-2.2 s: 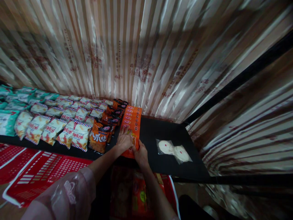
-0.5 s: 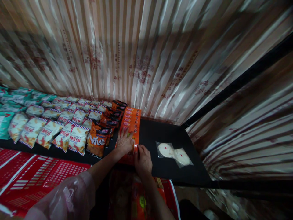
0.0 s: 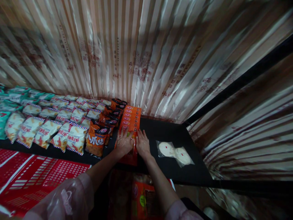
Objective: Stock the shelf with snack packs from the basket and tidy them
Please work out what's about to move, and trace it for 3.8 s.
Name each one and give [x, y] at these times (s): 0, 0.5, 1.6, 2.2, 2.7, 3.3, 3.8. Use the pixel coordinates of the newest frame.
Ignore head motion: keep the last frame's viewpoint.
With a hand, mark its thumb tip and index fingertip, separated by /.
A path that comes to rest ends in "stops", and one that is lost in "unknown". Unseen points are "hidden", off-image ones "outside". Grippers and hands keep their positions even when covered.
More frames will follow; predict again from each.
left hand: [133, 139]/[133, 132] [133, 140]/[133, 132] [134, 139]/[134, 132] [134, 139]/[135, 131] [133, 140]/[135, 131] [134, 139]/[135, 131] [138, 146]/[138, 138]
right hand: [138, 137]/[137, 130] [139, 138]/[137, 131] [139, 138]/[138, 132] [139, 138]/[138, 132] [138, 138]/[138, 132] [139, 137]/[139, 131] [146, 149]/[144, 141]

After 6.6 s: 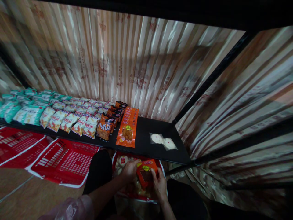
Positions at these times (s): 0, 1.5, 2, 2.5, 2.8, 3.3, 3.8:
orange flat snack pack: [147, 174] [146, 170] [146, 167] [148, 167] [149, 166] [150, 166] [149, 161]
right hand: [152, 169]/[153, 171] [155, 164]/[153, 164] [152, 168]/[151, 164] [151, 171]/[149, 166] [151, 169]/[151, 163] [149, 169]/[152, 161] [144, 171]/[146, 163]

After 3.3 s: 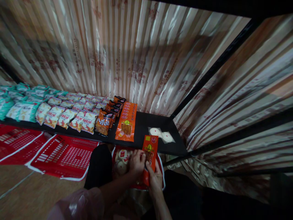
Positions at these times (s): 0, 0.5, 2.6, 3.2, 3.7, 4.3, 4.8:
orange flat snack pack: [149, 159] [148, 155] [131, 151] [125, 139] [126, 134] stops
left hand: [143, 155]/[145, 155] [145, 156]/[147, 156] [130, 145]/[130, 143] [122, 134]/[122, 131] [122, 130]/[123, 126] [120, 130]/[122, 126] [119, 130]/[119, 126]
right hand: [148, 162]/[151, 155] [143, 164]/[145, 156] unknown

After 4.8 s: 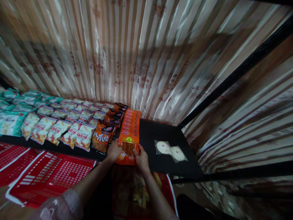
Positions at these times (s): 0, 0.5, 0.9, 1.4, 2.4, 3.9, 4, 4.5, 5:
left hand: [119, 145]/[119, 140] [124, 145]/[124, 138] [131, 143]/[133, 136] [132, 142]/[135, 135] [135, 143]/[136, 137] [135, 144]/[137, 137] [135, 144]/[137, 137] [134, 142]/[135, 134] [135, 140]/[132, 132]
right hand: [135, 149]/[138, 144] [135, 149]/[138, 144] [135, 149]/[137, 143] [135, 149]/[137, 143] [135, 150]/[137, 144] [140, 142]/[136, 135] [140, 143]/[136, 136] [140, 143]/[136, 136] [138, 140]/[136, 136]

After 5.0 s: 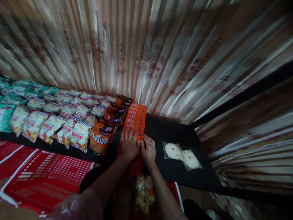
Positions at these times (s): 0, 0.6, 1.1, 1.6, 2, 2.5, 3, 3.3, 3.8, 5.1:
left hand: [139, 141]/[136, 131] [139, 140]/[135, 131] [139, 141]/[135, 131] [139, 141]/[135, 131] [138, 141]/[135, 131] [138, 141]/[135, 131] [136, 137]/[131, 127] [133, 136]/[127, 126] stops
right hand: [142, 141]/[141, 136] [144, 140]/[142, 134] [149, 138]/[146, 132] [148, 140]/[144, 132] [147, 140]/[144, 132] [148, 139]/[144, 132] [149, 137]/[145, 131] [148, 138]/[145, 131] stops

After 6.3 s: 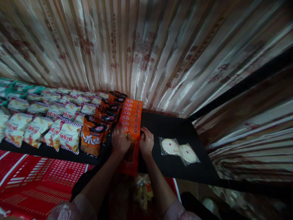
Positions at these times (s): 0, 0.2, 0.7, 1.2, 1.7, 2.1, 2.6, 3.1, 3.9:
left hand: [127, 133]/[122, 124] [127, 133]/[121, 125] [128, 133]/[123, 125] [128, 134]/[123, 125] [134, 137]/[134, 129] stops

